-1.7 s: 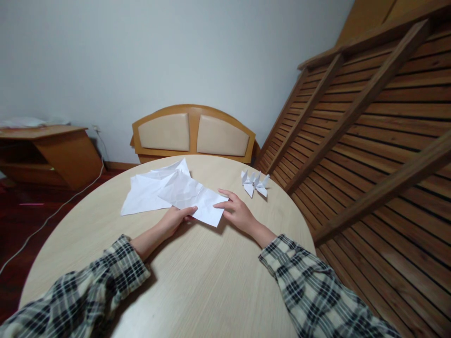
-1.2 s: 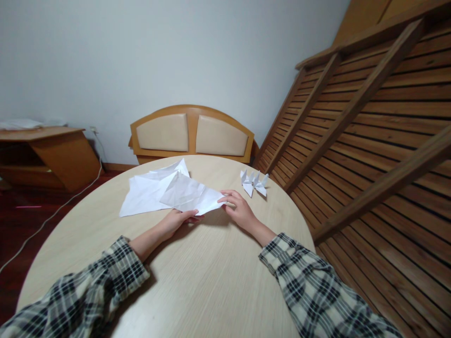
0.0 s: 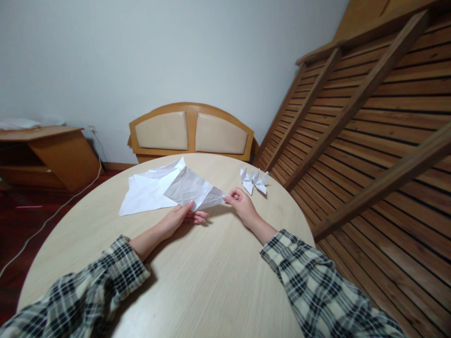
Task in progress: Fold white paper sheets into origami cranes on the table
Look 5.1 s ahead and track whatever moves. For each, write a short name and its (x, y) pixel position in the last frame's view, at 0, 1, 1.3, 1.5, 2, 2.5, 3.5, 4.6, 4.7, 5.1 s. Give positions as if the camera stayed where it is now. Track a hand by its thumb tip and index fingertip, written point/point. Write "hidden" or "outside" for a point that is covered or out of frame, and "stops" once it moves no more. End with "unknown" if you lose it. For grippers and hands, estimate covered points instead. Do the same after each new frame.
folded white paper sheet: (192, 191) (190, 191) (191, 191) (193, 193) (196, 196) (198, 199) (200, 192) (189, 188) (189, 188) (203, 187)
left hand: (197, 200)/(206, 215) (201, 205)/(202, 216) (200, 206)/(200, 218) (200, 207)/(198, 221) (204, 212)/(195, 226) (203, 214)/(195, 225) (199, 206)/(196, 225) (198, 205)/(194, 218) (199, 205)/(194, 217) (192, 203)/(185, 181)
right hand: (223, 197)/(230, 197) (220, 201)/(227, 200) (219, 203)/(222, 196) (216, 207)/(218, 201) (212, 214)/(214, 211) (211, 212)/(211, 209) (221, 196)/(220, 201) (216, 202)/(217, 206) (215, 202)/(216, 206) (219, 199)/(220, 200)

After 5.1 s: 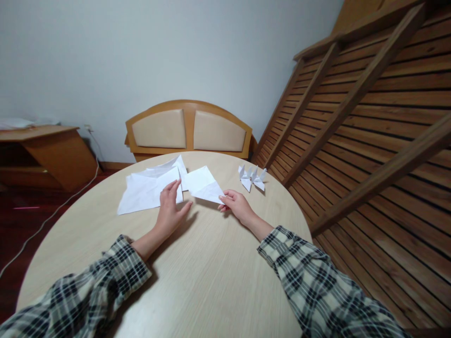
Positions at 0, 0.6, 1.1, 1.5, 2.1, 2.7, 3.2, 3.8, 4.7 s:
folded white paper sheet: (202, 186) (197, 191) (191, 189) (191, 191) (196, 197) (198, 198) (195, 198) (194, 196) (196, 195)
left hand: (191, 201)/(183, 180) (188, 204)/(198, 188) (182, 194)/(187, 193) (185, 195)/(187, 195) (189, 200)/(191, 199) (196, 202)/(197, 200) (198, 207)/(197, 208) (200, 210)/(202, 207) (199, 203)/(205, 210)
right hand: (217, 197)/(219, 199) (215, 198)/(214, 203) (220, 192)/(216, 194) (218, 200)/(220, 192) (222, 201)/(213, 187) (221, 202)/(212, 201) (223, 201)/(213, 198) (220, 201)/(216, 200) (216, 199)/(219, 203)

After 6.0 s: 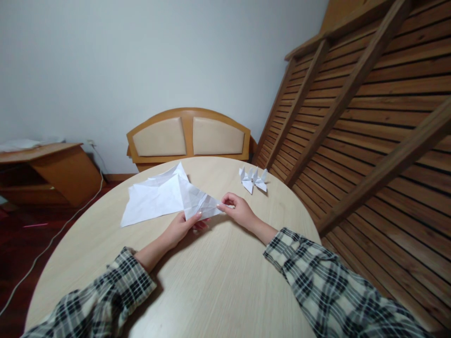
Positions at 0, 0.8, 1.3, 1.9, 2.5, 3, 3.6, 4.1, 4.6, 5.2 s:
folded white paper sheet: (197, 202) (198, 203) (201, 206) (209, 212) (200, 203) (204, 197) (202, 195) (201, 193) (201, 194) (196, 191)
left hand: (203, 213)/(207, 220) (201, 209)/(206, 217) (204, 212)/(207, 220) (206, 218)/(199, 232) (202, 210)/(202, 219) (200, 209)/(199, 214) (197, 207)/(197, 211) (194, 205)/(194, 209) (196, 207)/(194, 209) (192, 204)/(189, 207)
right hand: (217, 206)/(222, 206) (218, 203)/(222, 206) (216, 205)/(217, 206) (214, 209)/(216, 215) (214, 209)/(216, 213) (219, 203)/(221, 207) (220, 200)/(221, 205) (221, 199)/(221, 204) stops

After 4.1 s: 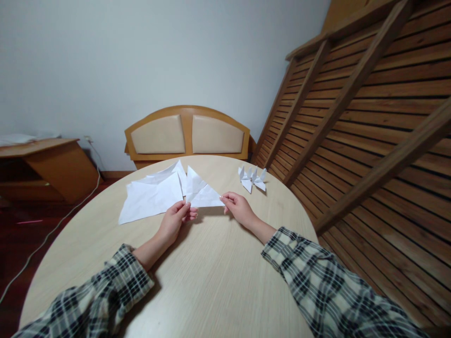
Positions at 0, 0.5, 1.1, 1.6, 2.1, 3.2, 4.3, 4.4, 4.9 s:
folded white paper sheet: (200, 192) (200, 192) (195, 190) (197, 193) (206, 210) (207, 212) (215, 216) stops
left hand: (193, 204)/(192, 207) (195, 205)/(193, 208) (191, 203)/(188, 206) (187, 201)/(186, 205) (196, 206)/(195, 212) (196, 207)/(196, 214) (201, 210)/(202, 221) (201, 211)/(203, 219) (202, 212)/(202, 201)
right hand: (220, 198)/(220, 203) (222, 197)/(222, 201) (221, 198)/(219, 199) (220, 198)/(217, 203) (220, 199)/(217, 210) (216, 204)/(215, 212) (217, 217)/(210, 212) stops

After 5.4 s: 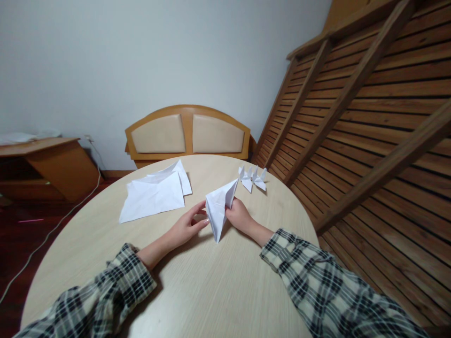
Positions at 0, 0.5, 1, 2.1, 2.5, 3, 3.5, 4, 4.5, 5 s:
folded white paper sheet: (219, 206) (212, 211) (207, 213) (200, 210) (205, 207) (209, 205) (207, 206) (206, 206) (203, 205) (212, 216)
left hand: (209, 222)/(210, 202) (215, 224)/(214, 215) (203, 213)/(207, 211) (201, 205)/(205, 199) (199, 207)/(203, 202) (197, 205)/(203, 206) (202, 208)/(203, 214) (203, 209)/(204, 210) (200, 206)/(200, 207) (206, 213)/(208, 214)
right hand: (222, 207)/(216, 202) (211, 208)/(212, 200) (214, 208)/(209, 193) (223, 212)/(205, 205) (226, 207)/(211, 201) (228, 206)/(216, 202) (227, 207)/(214, 203) (226, 207)/(213, 203) (221, 202)/(213, 202) (222, 196)/(212, 197)

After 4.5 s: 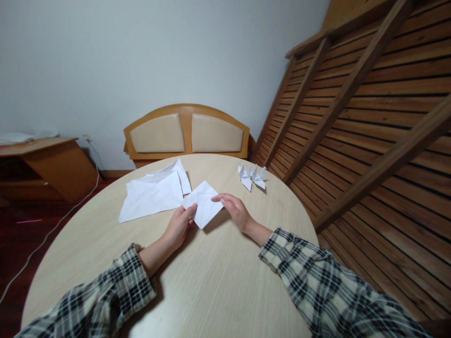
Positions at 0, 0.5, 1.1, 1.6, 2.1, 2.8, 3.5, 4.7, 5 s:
folded white paper sheet: (203, 204) (211, 215) (212, 216) (212, 216) (210, 216) (199, 207) (198, 198) stops
left hand: (200, 205)/(200, 206) (206, 212)/(208, 212) (207, 213)/(209, 213) (204, 210)/(207, 216) (197, 203)/(203, 207) (182, 197)/(191, 199) (200, 205)/(204, 208) (202, 211)/(200, 211) (200, 209)/(198, 210)
right hand: (221, 201)/(212, 201) (222, 195)/(211, 195) (228, 187)/(212, 194) (229, 187)/(213, 193) (223, 191)/(209, 198) (223, 192)/(209, 205) (224, 191)/(214, 190) (218, 201)/(214, 196) (218, 203)/(213, 199)

